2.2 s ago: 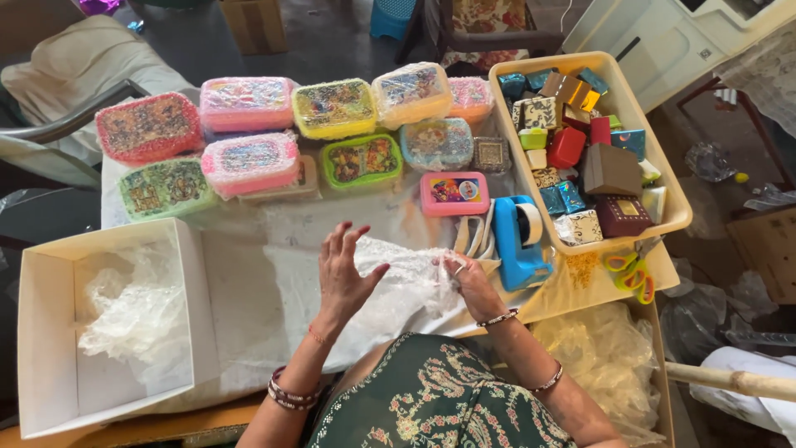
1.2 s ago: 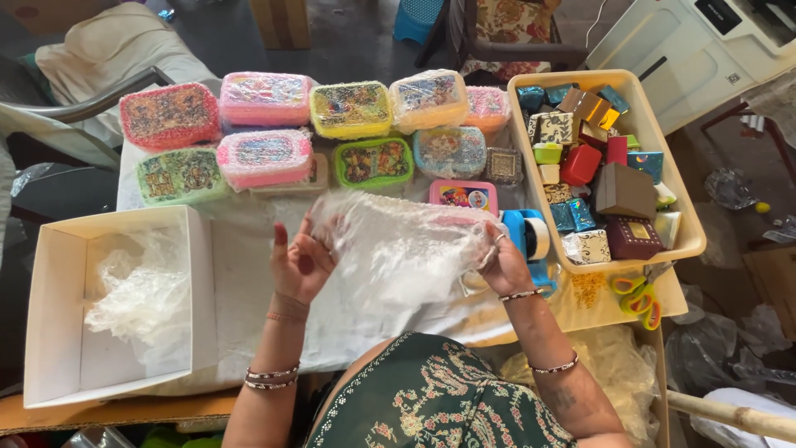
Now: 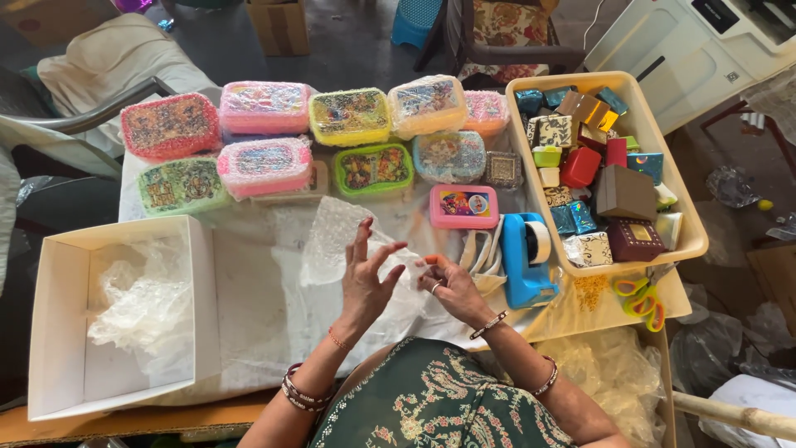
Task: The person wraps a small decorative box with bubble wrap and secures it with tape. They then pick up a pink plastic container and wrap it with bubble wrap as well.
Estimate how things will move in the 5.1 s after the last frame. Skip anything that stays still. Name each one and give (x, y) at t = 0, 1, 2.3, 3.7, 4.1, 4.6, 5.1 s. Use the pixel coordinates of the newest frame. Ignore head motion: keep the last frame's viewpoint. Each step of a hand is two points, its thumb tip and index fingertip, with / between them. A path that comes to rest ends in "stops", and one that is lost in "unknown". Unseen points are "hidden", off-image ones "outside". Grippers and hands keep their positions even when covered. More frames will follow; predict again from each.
clear bubble wrap sheet: (354, 264) (336, 307) (371, 302) (322, 339) stops
left hand: (399, 268)/(401, 243) (407, 264)/(399, 276) (350, 243)/(349, 243) (416, 281)/(415, 274) (415, 287)/(413, 279) (406, 295)/(401, 281) (403, 295)/(400, 284)
right hand: (422, 279)/(417, 266) (421, 276)/(416, 271) (440, 261)/(434, 263) (444, 284)/(443, 274) (444, 282)/(444, 275) (478, 248)/(470, 245) (518, 239)/(518, 239)

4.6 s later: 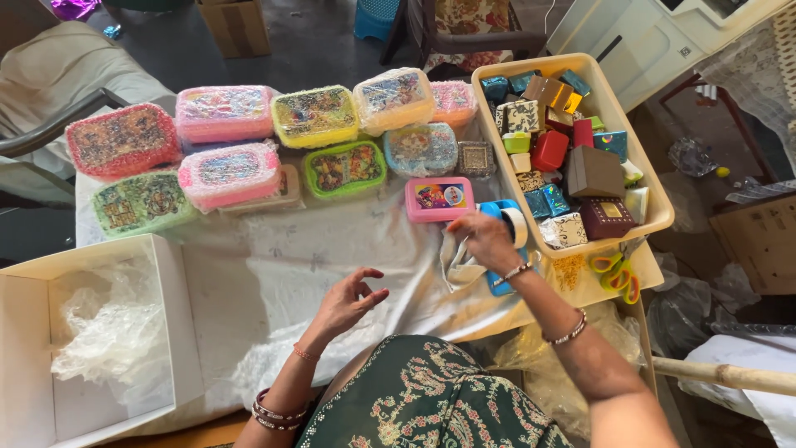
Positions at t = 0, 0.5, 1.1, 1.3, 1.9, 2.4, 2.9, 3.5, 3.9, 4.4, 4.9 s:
clear bubble wrap sheet: (286, 357) (286, 357) (286, 357) (286, 357) (286, 357) (344, 320) (330, 301) (310, 305) (353, 280) (386, 275) (380, 269)
left hand: (386, 294)/(380, 279) (383, 294)/(379, 282) (382, 294)/(376, 282) (380, 294)/(375, 282) (384, 281)/(383, 257) (348, 259)/(345, 261) (373, 269)/(358, 267) (394, 282)/(387, 282) (401, 304)/(394, 301) (394, 299)/(396, 294) (380, 291)/(383, 284)
right hand: (454, 241)/(446, 237) (493, 228)/(493, 227) (492, 239)/(496, 236) (492, 240)/(494, 234) (395, 299)/(398, 290) (422, 284)/(418, 281) (420, 256)/(417, 258) (407, 266)/(400, 262) (434, 233)/(433, 236) (467, 201)/(464, 201) (440, 211)/(434, 213)

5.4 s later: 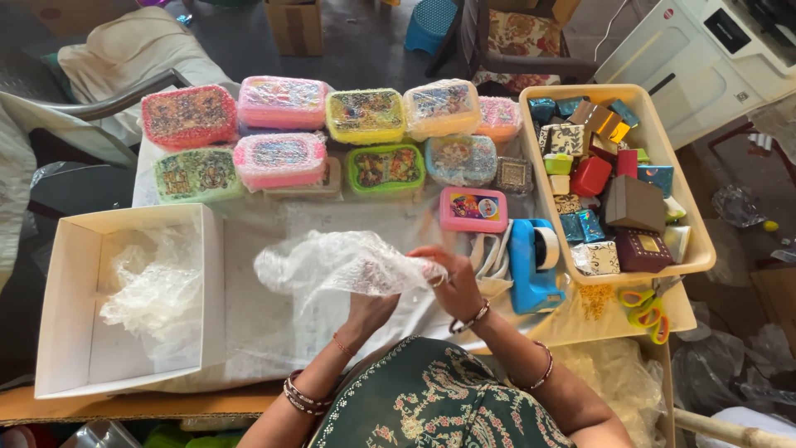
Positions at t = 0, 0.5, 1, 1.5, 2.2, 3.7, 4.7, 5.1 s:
clear bubble wrap sheet: (348, 268) (361, 291) (341, 278) (361, 281) (369, 277) (382, 278) (387, 265) (389, 262)
left hand: (407, 282)/(399, 272) (366, 280)/(354, 273) (384, 285)/(367, 267) (383, 306)/(385, 268) (381, 313)/(384, 276) (360, 308)/(341, 284) (389, 262)/(384, 232) (381, 258)/(371, 232)
right hand: (423, 267)/(413, 257) (436, 267)/(436, 265) (403, 289)/(406, 277) (446, 264)/(449, 263) (415, 322)/(413, 282) (419, 294)/(415, 257) (410, 285)/(406, 252) (409, 282)/(405, 250)

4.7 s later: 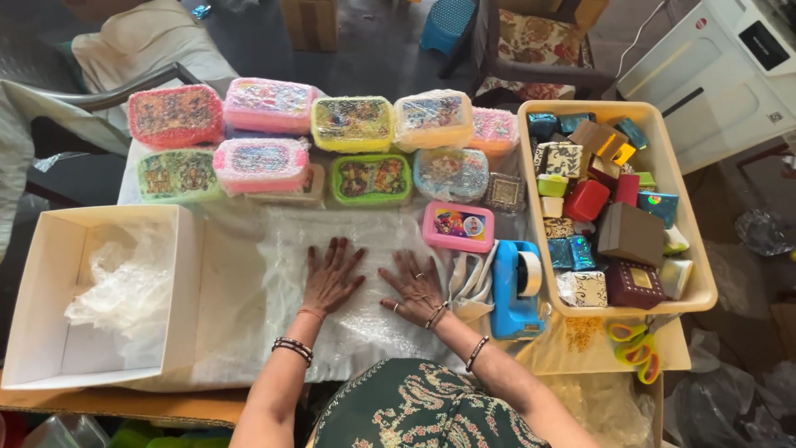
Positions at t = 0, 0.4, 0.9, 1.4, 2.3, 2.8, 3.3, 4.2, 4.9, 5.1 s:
pink plastic container with cartoon lid: (458, 227) (458, 227) (458, 227) (458, 224) (402, 263) (386, 258) (422, 238) (375, 278) stops
left hand: (363, 277)/(361, 246) (354, 273)/(346, 245) (372, 307)/(364, 274) (371, 308)/(363, 275) (371, 311)/(362, 278) (371, 319)/(350, 273) (399, 329)/(388, 288) (357, 285)/(335, 269) (370, 358)/(363, 339) (363, 345)/(361, 340)
right hand: (382, 303)/(381, 268) (381, 301)/(380, 267) (390, 294)/(392, 263) (445, 246)/(453, 221) (409, 292)/(407, 251) (406, 260)/(405, 249) (451, 242)/(441, 244) (390, 262)/(393, 251) (385, 272)/(386, 248) (385, 271)/(386, 248)

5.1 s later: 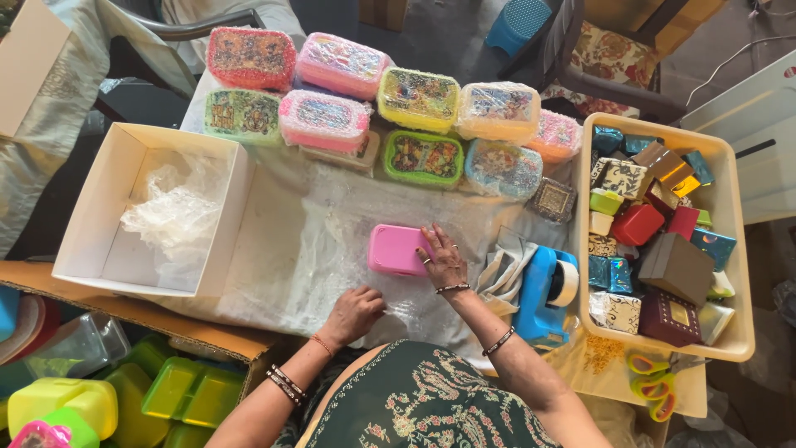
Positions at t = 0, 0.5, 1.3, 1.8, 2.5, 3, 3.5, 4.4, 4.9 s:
clear bubble wrap sheet: (388, 253) (391, 238) (394, 234) (394, 233) (387, 234) (389, 233) (388, 231) (395, 229) (395, 232)
left hand: (381, 314)/(380, 309) (397, 248)/(395, 243) (397, 242)/(391, 236) (397, 243)/(392, 235) (329, 218)/(335, 214) (405, 263)/(407, 241) (406, 264)/(407, 235) (403, 209)/(408, 186) (413, 214)/(408, 212)
right hand: (416, 250)/(423, 227) (415, 253)/(422, 228) (448, 255)/(447, 249) (402, 272)/(403, 247) (403, 273)/(405, 239) (404, 273)/(410, 236) (418, 253)/(421, 226) (410, 260)/(407, 235) (409, 261)/(408, 235)

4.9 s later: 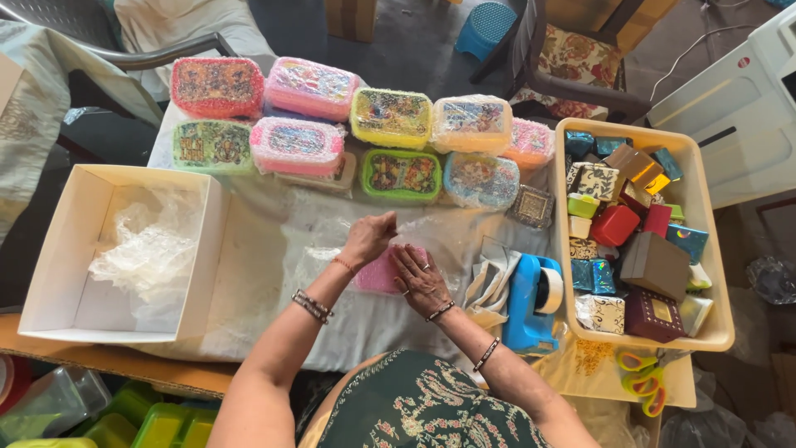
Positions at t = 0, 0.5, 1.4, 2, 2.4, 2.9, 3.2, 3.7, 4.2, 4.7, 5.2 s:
clear bubble wrap sheet: (379, 251) (376, 260) (377, 262) (374, 263) (377, 266) (376, 266) (371, 266) (375, 270) (377, 268) (373, 268) (367, 267)
left hand: (396, 231)/(392, 229) (393, 271)/(400, 252) (391, 280)/(393, 257) (389, 280)/(392, 264) (334, 258)/(344, 249) (331, 250)/(332, 227) (411, 284)/(407, 249) (378, 285)/(350, 253) (406, 282)/(396, 247) (410, 287)/(396, 247) (412, 291)/(406, 252)
right hand: (396, 279)/(393, 253) (400, 281)/(396, 257) (417, 268)/(410, 261) (397, 297)/(397, 254) (398, 300)/(395, 256) (398, 300)/(395, 257) (407, 292)/(399, 257) (398, 301)/(395, 257) (404, 294)/(397, 258) (401, 299)/(411, 260) (399, 275)/(414, 240)

